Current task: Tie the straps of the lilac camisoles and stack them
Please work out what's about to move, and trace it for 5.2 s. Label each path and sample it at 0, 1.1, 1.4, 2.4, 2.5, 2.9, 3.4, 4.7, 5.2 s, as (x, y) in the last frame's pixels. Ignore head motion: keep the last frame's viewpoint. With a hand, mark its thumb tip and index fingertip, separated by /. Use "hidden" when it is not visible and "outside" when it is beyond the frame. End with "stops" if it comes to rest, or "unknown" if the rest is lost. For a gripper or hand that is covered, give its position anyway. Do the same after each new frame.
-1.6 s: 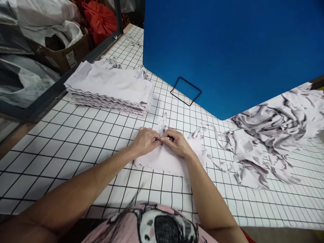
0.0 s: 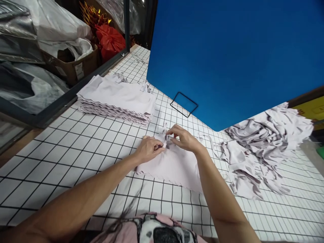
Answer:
lilac camisole: (171, 164) (167, 163) (167, 165) (174, 163) (177, 161) (171, 158) (167, 157) (170, 157) (173, 156)
left hand: (164, 148)/(156, 152) (163, 147)/(165, 139) (164, 153)/(167, 141) (144, 171)/(146, 161) (154, 171)/(157, 160) (198, 165)/(200, 158) (196, 163)/(199, 157) stops
right hand: (171, 139)/(165, 136) (163, 120)/(166, 123) (164, 121)/(168, 123) (202, 192)/(200, 178) (201, 190)/(199, 176) (210, 157)/(206, 158) (197, 142)/(200, 144) (207, 157)/(209, 163) (226, 190)/(225, 194)

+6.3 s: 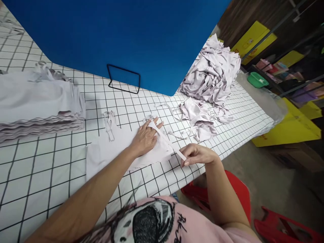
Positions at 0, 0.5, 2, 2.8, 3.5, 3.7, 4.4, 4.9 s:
lilac camisole: (127, 146) (127, 148) (129, 153) (132, 154) (131, 155) stops
left hand: (156, 136)/(162, 123) (158, 140)/(161, 135) (152, 131)/(151, 135) (143, 135)/(143, 134) (144, 139)/(142, 141) stops
right hand: (185, 166)/(183, 167) (173, 123)/(170, 129) (150, 106)/(150, 112) (146, 129)/(148, 131) (143, 136)/(144, 137) stops

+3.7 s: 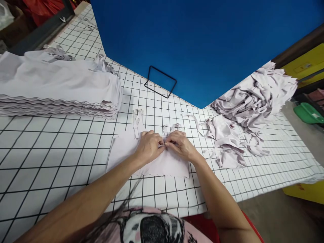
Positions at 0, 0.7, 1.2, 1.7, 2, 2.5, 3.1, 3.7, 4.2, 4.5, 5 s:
left hand: (165, 145)/(162, 147) (164, 146)/(162, 148) (164, 146)/(163, 148) (163, 146)/(163, 148) (164, 146)/(162, 148) (163, 146)/(163, 148) (163, 148)/(164, 149) (162, 148)/(163, 150) (164, 148)/(165, 148) (167, 146)/(167, 147) (169, 145)/(167, 143)
right hand: (166, 143)/(166, 145) (167, 144)/(167, 146) (168, 144)/(168, 146) (167, 143)/(167, 146) (167, 143)/(166, 146) (170, 147)/(169, 149) (172, 149)/(167, 151) (173, 149)/(167, 152) (177, 143)/(173, 148) (174, 139)/(175, 142) (179, 137)/(180, 135)

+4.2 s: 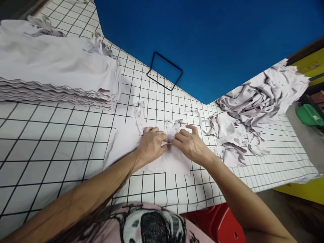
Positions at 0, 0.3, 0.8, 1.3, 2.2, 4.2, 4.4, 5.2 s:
lilac camisole: (148, 154) (150, 152) (151, 152) (155, 158) hidden hidden (20, 62) (20, 62)
lilac camisole: hidden hidden hidden hidden hidden (220, 126) (216, 127) (142, 149)
left hand: (166, 144)/(167, 145) (170, 143)/(169, 143) (172, 142)/(169, 139) (120, 153)/(110, 147) unknown
right hand: (180, 139)/(176, 145) (177, 136)/(177, 139) (183, 134)/(183, 132) (183, 158)/(188, 163) (149, 5)/outside unknown

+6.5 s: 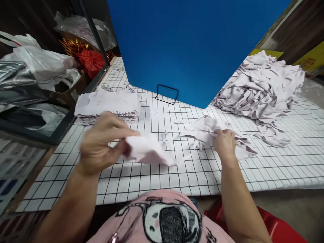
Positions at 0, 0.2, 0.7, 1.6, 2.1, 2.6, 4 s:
lilac camisole: (148, 149) (155, 158) (155, 158) (153, 137) (159, 157) (155, 162) (151, 146)
lilac camisole: (205, 129) (211, 132) stops
left hand: (134, 144)/(136, 142) (135, 155)/(140, 155) (149, 151)/(147, 148) (148, 148)/(148, 149) (144, 148)/(147, 149) (152, 151)/(154, 150) (126, 142)/(129, 139)
right hand: (211, 134)/(210, 131) (199, 141)/(200, 139) (168, 163)/(171, 164) (165, 150)/(164, 151) (178, 121)/(180, 126) (159, 149)/(156, 144) (173, 136)/(173, 141)

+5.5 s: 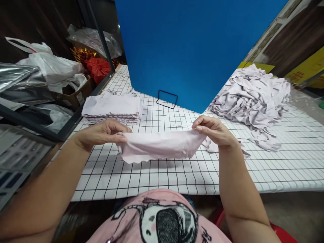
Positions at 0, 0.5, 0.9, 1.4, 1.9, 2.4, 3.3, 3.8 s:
lilac camisole: (159, 145) (156, 140) (159, 139) (164, 120) (170, 124) (174, 141) (150, 114) (154, 132)
left hand: (129, 126)/(133, 131) (159, 123)/(158, 130) (160, 116)/(161, 121) (164, 93)/(164, 98) (170, 104)/(170, 103) (179, 132)/(176, 127) (122, 67)/(109, 69) (128, 116)/(127, 110)
right hand: (195, 126)/(193, 127) (158, 143)/(159, 137) (184, 132)/(182, 135) (186, 130)/(185, 127) (180, 121)/(179, 129) (180, 119)/(180, 121) (191, 138)/(193, 139) (188, 129)/(189, 126)

